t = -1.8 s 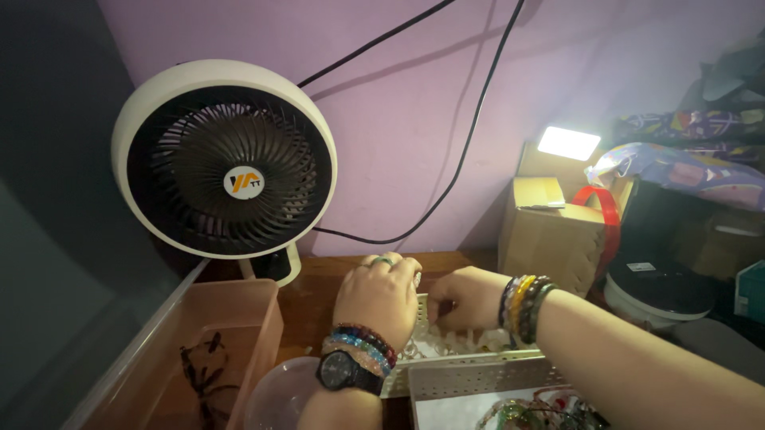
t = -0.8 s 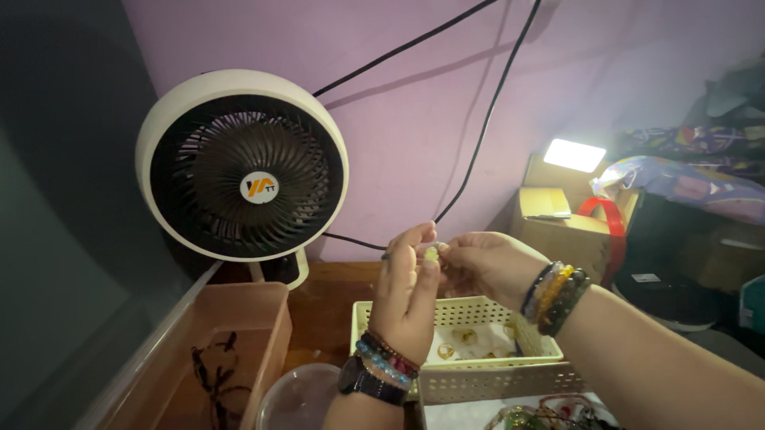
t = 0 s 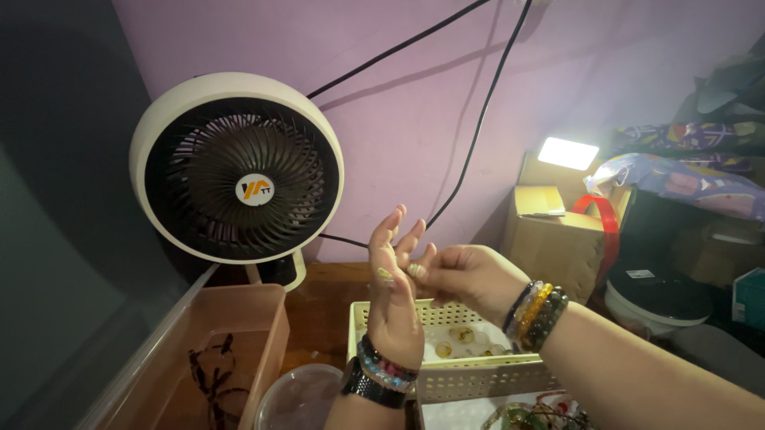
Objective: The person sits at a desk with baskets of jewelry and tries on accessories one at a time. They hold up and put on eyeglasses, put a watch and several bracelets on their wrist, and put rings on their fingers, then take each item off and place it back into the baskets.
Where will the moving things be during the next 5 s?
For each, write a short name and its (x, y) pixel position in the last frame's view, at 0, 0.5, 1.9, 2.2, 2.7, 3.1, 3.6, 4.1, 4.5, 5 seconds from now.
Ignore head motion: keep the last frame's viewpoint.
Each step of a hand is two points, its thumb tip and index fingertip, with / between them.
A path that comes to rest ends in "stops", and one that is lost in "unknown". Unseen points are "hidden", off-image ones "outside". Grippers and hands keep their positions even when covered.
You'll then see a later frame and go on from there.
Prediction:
thin silver ring: (421, 270) (437, 227) hidden hidden hidden hidden hidden hidden hidden hidden
gold ring: hidden hidden hidden hidden (458, 301) (455, 303) (446, 281) (437, 259) (417, 269) (424, 261)
left hand: (390, 274)/(394, 212) (460, 281)/(437, 225) (398, 285)/(400, 234) (415, 287)/(421, 257) (445, 304)/(447, 286) (445, 299)/(443, 280) (429, 270)/(433, 267) (381, 238)/(408, 231) (381, 237)/(413, 227) (347, 243)/(382, 209)
right hand: (421, 268)/(419, 279) (453, 226)/(437, 234) (427, 352)/(420, 347) (444, 333)/(440, 333) (464, 311)/(457, 301) (464, 313)/(453, 301) (477, 310)/(481, 306) (442, 276)/(455, 275) (436, 266)/(444, 259) (431, 256)/(413, 267)

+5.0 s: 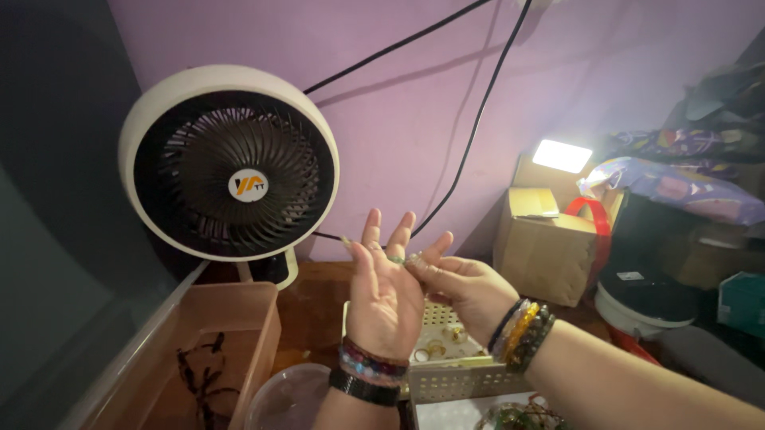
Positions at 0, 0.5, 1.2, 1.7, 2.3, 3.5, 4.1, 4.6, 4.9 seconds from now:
left hand: (342, 242)/(378, 209) (353, 241)/(388, 209) (446, 271)/(420, 232) (450, 282)/(422, 232) (460, 287)/(438, 234) (453, 287)/(419, 236) (385, 259)/(403, 219) (373, 260)/(385, 215) (376, 265)/(380, 208)
right hand: (425, 257)/(407, 267) (422, 270)/(410, 280) (418, 349)/(412, 341) (416, 355)/(412, 348) (450, 241)/(451, 249) (427, 347)/(422, 341) (434, 320)/(437, 321) (432, 252)/(430, 257) (429, 244)/(431, 253)

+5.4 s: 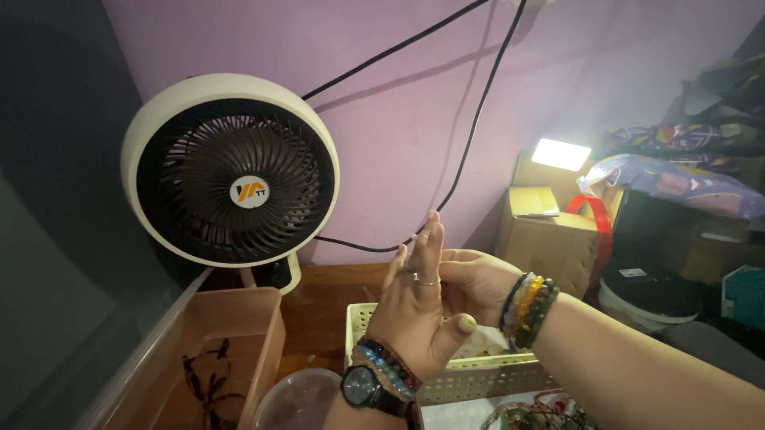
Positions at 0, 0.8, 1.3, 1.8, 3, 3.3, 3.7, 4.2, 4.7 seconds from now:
gold ring with amber stone: hidden hidden hidden hidden hidden hidden hidden (432, 257) (409, 266)
left hand: (469, 317)/(433, 218) (463, 292)/(428, 224) (466, 296)/(435, 227) (478, 310)/(451, 233) (471, 295)/(440, 239) (472, 296)/(442, 241) (370, 254)/(415, 223) (334, 257)/(382, 217) (335, 263)/(381, 212)
right hand: (428, 259)/(410, 268) (406, 350)/(403, 347) (446, 351)/(444, 349) (449, 248)/(437, 261) (428, 345)/(435, 351) (430, 349)/(435, 352) (444, 269)/(445, 271) (438, 268)/(442, 259) (433, 274)/(440, 245)

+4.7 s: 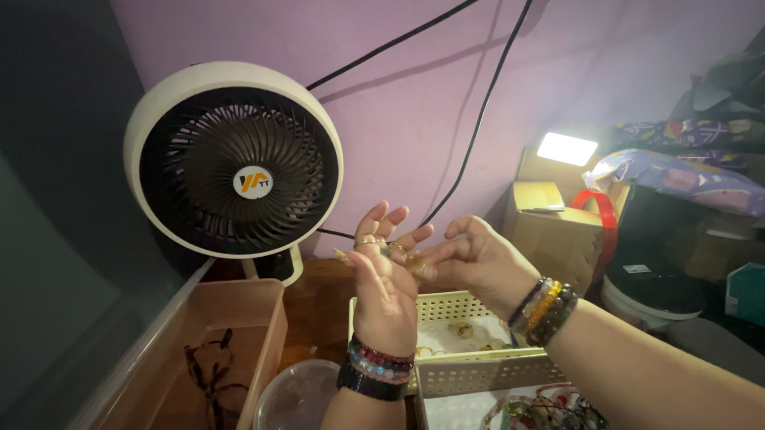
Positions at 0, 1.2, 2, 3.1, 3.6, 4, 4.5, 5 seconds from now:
small gold ring: hidden (447, 279) (456, 263) (448, 259) (453, 254) hidden hidden hidden
left hand: (338, 254)/(384, 205) (447, 277)/(443, 279) (454, 271)/(448, 276) (439, 255)/(437, 267) (445, 260)/(454, 271) (436, 274)/(427, 281) (442, 276)/(427, 287) (454, 283)/(434, 279)
right hand: (436, 268)/(443, 238) (455, 289)/(457, 287) (489, 242)/(474, 244) (527, 225)/(457, 204) (505, 235)/(456, 203) (469, 323)/(472, 320) (468, 346)/(468, 340) (474, 342)/(466, 332)

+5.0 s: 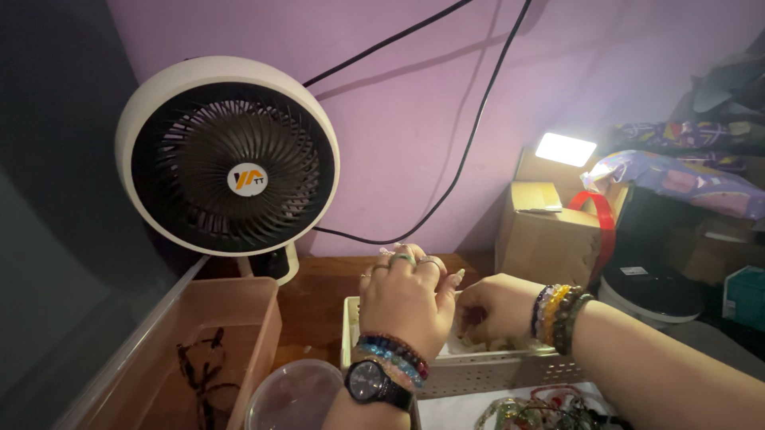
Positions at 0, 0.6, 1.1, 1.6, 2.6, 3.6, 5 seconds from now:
pale bead bracelet: hidden (491, 420) (489, 394) (498, 322) (583, 355) (543, 376) hidden
left hand: (454, 280)/(434, 275) (460, 279)/(440, 289) (478, 296)/(468, 308) (485, 311)/(487, 319) (458, 276)/(463, 295) (500, 289)/(516, 292) (499, 348)/(480, 334)
right hand: (473, 339)/(465, 329) (505, 404)/(493, 398) (501, 378)/(502, 369) (540, 292)/(537, 301) (592, 337)/(594, 346) (609, 318)/(468, 300) (546, 402)/(542, 402)

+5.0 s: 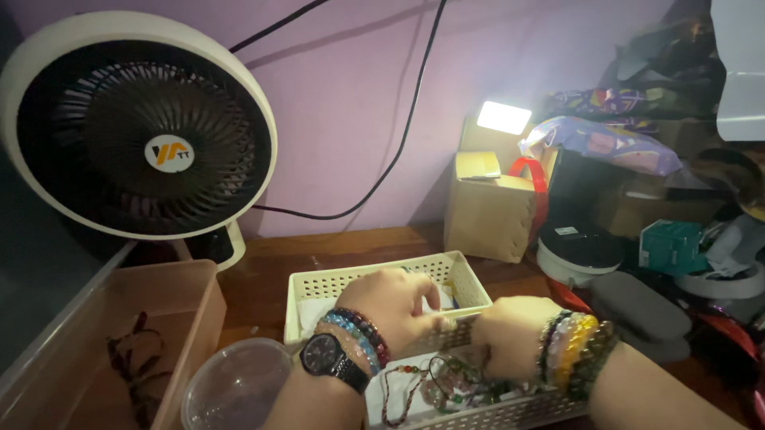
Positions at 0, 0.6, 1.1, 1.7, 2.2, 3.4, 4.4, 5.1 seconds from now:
pinkish brown bead bracelet: hidden hidden hidden (462, 331) (464, 339) (462, 314) hidden hidden
left hand: (445, 321)/(428, 309) (437, 322)/(440, 315) (443, 326)/(454, 330) (438, 345)/(433, 328) (429, 338)/(422, 331) (433, 295)/(468, 276) (546, 381)/(639, 365) (474, 326)/(498, 209)
right hand: (491, 369)/(488, 369) (478, 366)/(490, 359) (466, 377)/(480, 355) (470, 319)/(457, 318) (484, 316)/(460, 315) (468, 299)/(459, 313) (452, 331)/(453, 335) (442, 368)/(444, 367)

